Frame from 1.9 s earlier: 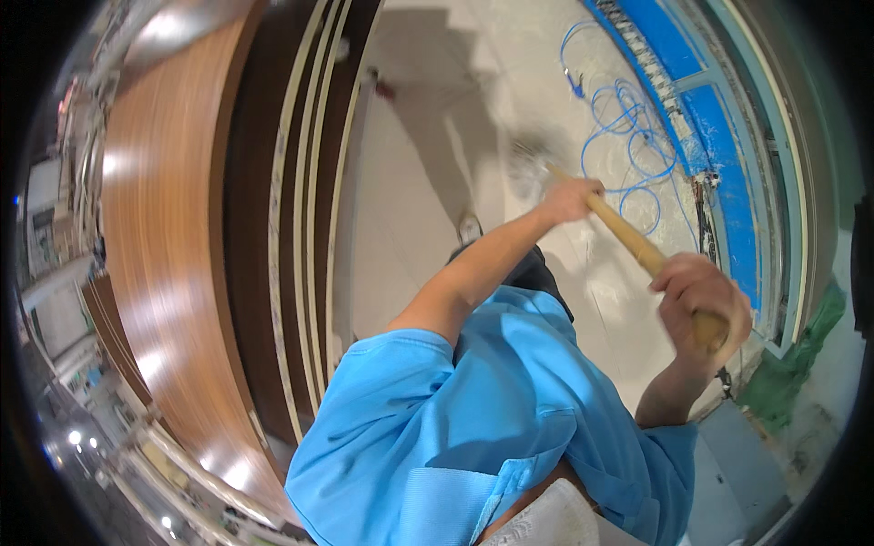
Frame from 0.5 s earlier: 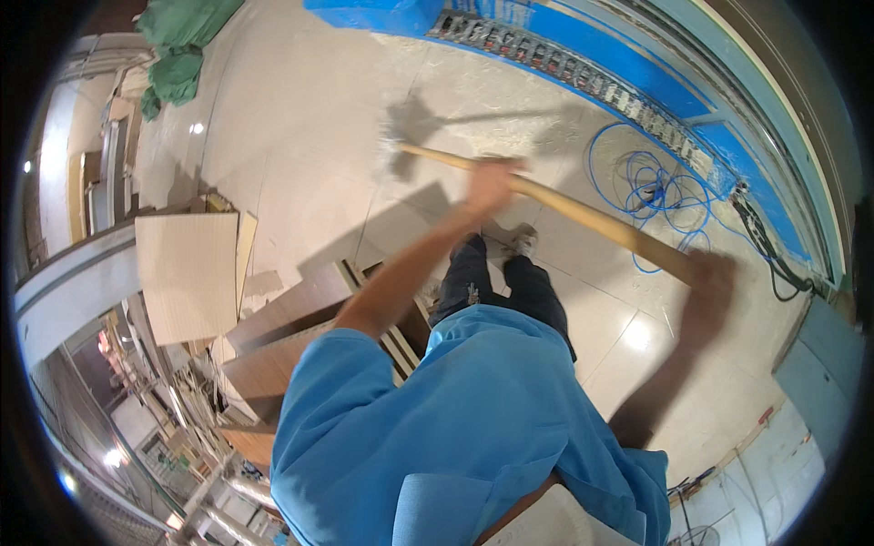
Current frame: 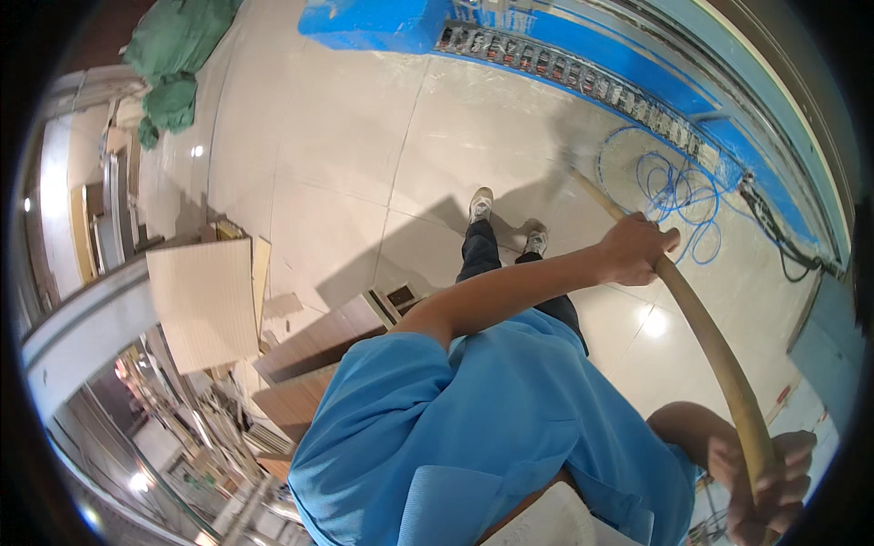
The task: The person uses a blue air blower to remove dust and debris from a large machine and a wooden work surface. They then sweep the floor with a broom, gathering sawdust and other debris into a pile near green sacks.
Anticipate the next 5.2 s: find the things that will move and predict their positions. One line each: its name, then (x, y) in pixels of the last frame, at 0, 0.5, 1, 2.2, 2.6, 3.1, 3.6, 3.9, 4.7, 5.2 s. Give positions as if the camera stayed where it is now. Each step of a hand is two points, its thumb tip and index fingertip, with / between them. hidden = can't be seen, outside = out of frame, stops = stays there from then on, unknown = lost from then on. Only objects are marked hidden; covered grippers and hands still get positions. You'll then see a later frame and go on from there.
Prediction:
string broom with bamboo handle: (645, 246) (522, 135) (745, 312) (700, 432) (661, 364) (611, 369) (609, 370) (618, 370) (624, 371) (631, 366)
blue air blower gun with coiled hose: (669, 194) (669, 194) (669, 194) (669, 194) (669, 194) (679, 243) (665, 246) (673, 249) (635, 249) (658, 246)
left hand: (657, 264)/(661, 254) (504, 133)/(517, 120) (726, 307)/(734, 307) (640, 484)/(642, 484) (643, 401)/(642, 406) (697, 273)/(713, 268) (696, 275)/(697, 267) (692, 265)/(691, 258) (648, 252)/(649, 248) (677, 246)/(679, 238)
right hand: (746, 490)/(760, 463) (605, 226)/(605, 223) (740, 448)/(744, 447) outside (643, 373)/(636, 375) (611, 390)/(609, 391) (610, 376)/(609, 380) (603, 389)/(599, 396) (603, 394)/(600, 401) (609, 424)/(596, 432)

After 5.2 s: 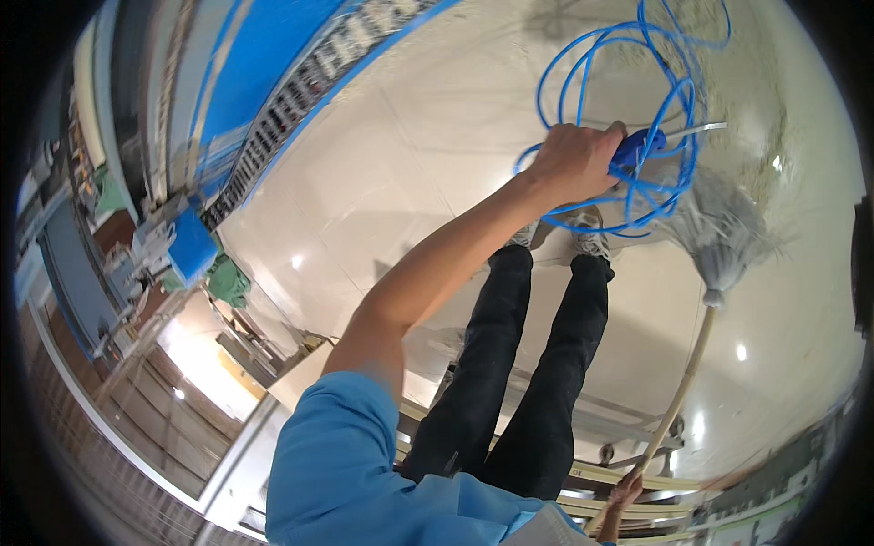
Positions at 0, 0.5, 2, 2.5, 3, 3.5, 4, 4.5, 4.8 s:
string broom with bamboo handle: (694, 355) (623, 240) (514, 140) (844, 243) (767, 272) (846, 273) (779, 138) (818, 150) (848, 195)
blue air blower gun with coiled hose: (634, 150) (259, 59) hidden outside outside hidden hidden (210, 164) (343, 217)
pile of pale sawdust and shavings: (758, 136) (758, 136) (758, 136) (783, 153) (810, 151) (824, 117) (814, 119) stops
left hand: (613, 171)/(610, 145) (174, 119)/(181, 99) unknown
right hand: (640, 467)/(625, 474) (676, 329)/(690, 338) (466, 141)/(464, 137) (842, 284)/(844, 289) (781, 306)/(786, 302) (841, 358)/(840, 364) (776, 137)/(782, 150) (825, 167)/(828, 179) unknown

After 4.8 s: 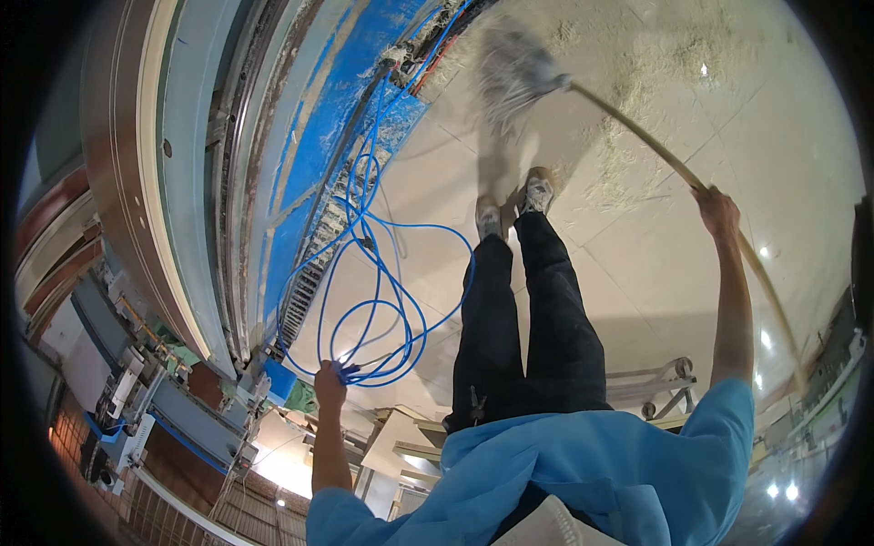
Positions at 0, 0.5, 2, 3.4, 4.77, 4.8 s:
string broom with bamboo handle: (672, 161) (702, 198) (605, 208) (604, 117) (709, 138) (693, 133)
blue air blower gun with coiled hose: (363, 344) (435, 171) stops
bundle of black corrugated cables: (457, 25) (457, 25) outside (488, 2) outside outside
pile of pale sawdust and shavings: (635, 96) (657, 53) (619, 131) (619, 131) (679, 49) (664, 42)
left hand: (340, 373)/(339, 367) (457, 174)/(449, 151) (481, 2)/outside (502, 8)/outside (488, 3)/outside (488, 3)/outside
right hand: (694, 187)/(706, 195) (704, 286)/(705, 305) (674, 243)/(681, 239) (641, 139)/(656, 144) (734, 205)/(736, 226) (725, 206)/(730, 225)

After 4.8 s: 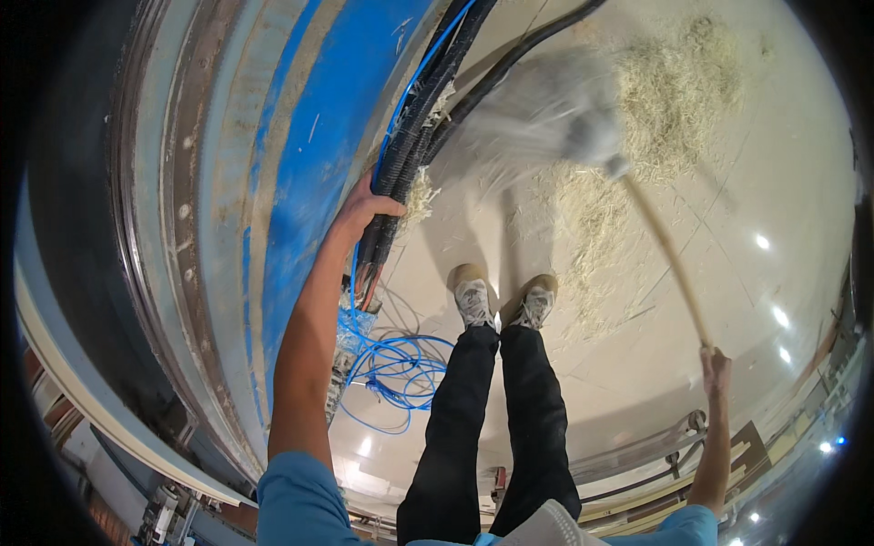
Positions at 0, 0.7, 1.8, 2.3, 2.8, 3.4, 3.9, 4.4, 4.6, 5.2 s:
string broom with bamboo handle: (669, 253) (717, 158) (787, 433) (733, 538) outside outside (708, 490) (760, 533) hidden hidden
bundle of black corrugated cables: (404, 157) (400, 125) outside stops
pile of pale sawdust and shavings: (649, 130) (649, 130) (649, 130) (802, 192) (846, 306) (846, 306) hidden (678, 25) stops
left hand: (401, 208)/(396, 169) (389, 173)/(370, 143) (751, 352)/(753, 337) outside (538, 545)/outside outside (689, 406)/(692, 408) (729, 512)/(734, 510) (774, 424)/(777, 425) unknown
right hand: (705, 339)/(711, 349) (741, 225)/(751, 241) unknown

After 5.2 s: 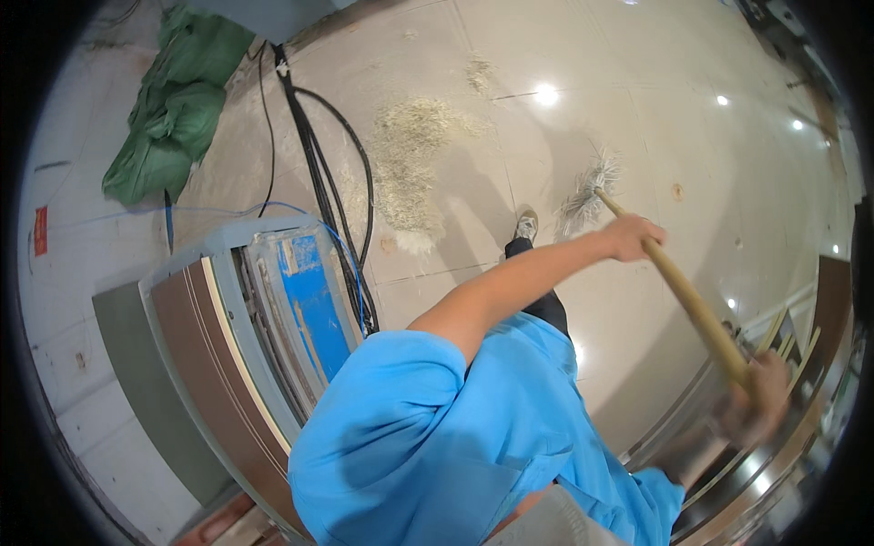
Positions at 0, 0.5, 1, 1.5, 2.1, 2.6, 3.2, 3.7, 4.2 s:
string broom with bamboo handle: (649, 246) (486, 69) (399, 164) (324, 37) (334, 15) outside (429, 7) (438, 42) (457, 55)
pile of pale sawdust and shavings: (410, 157) (314, 75) (301, 128) (238, 79) (282, 32) outside (263, 5) (348, 92) (348, 92)
left hand: (648, 254)/(651, 248) (511, 89)/(509, 81) (428, 166)/(424, 168) (367, 37)/(360, 35) (377, 29)/(375, 34) (573, 3)/outside (464, 22)/(469, 15) (497, 39)/(498, 38) (367, 134)/(357, 142)
right hand: (742, 383)/(753, 375) (742, 52)/(722, 45) (385, 51)/(387, 53) outside outside outside outside (447, 37)/(466, 49) (472, 74)/(481, 69)

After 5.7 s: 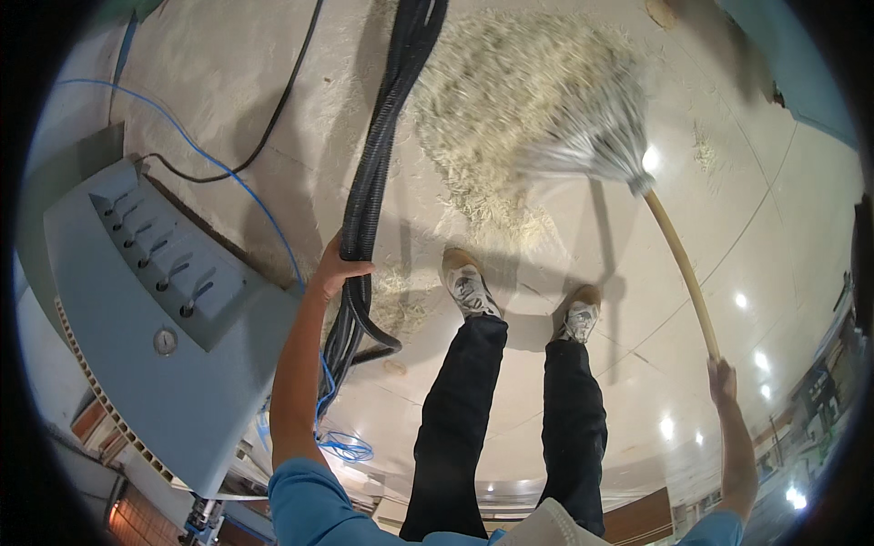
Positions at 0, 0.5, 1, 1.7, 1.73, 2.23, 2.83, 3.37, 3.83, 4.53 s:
string broom with bamboo handle: (686, 273) (514, 106) (634, 396) (550, 311) (561, 316) (497, 387) (734, 202) (675, 457) (781, 257) hidden
bundle of black corrugated cables: (363, 212) (335, 224) (353, 266) (305, 289) (305, 292) (298, 298) (306, 283) (310, 224) (324, 234) (350, 217)
pile of pale sawdust and shavings: (505, 116) (443, 173) (345, 348) stops
left hand: (374, 266)/(365, 229) (355, 282)/(340, 237) (366, 271)/(358, 236) (322, 261)/(326, 231) (320, 261)/(326, 233) (305, 267)/(303, 221) (307, 268)/(309, 239) (320, 269)/(319, 240) (325, 278)/(323, 242) (339, 287)/(333, 248)
right hand: (709, 361)/(712, 369) (576, 192)/(593, 209) (651, 481)/(656, 486) (591, 410)/(600, 409) (607, 424)/(616, 423) (507, 392)/(512, 389) (743, 278)/(750, 257) (650, 542)/outside (815, 327)/(816, 322) unknown

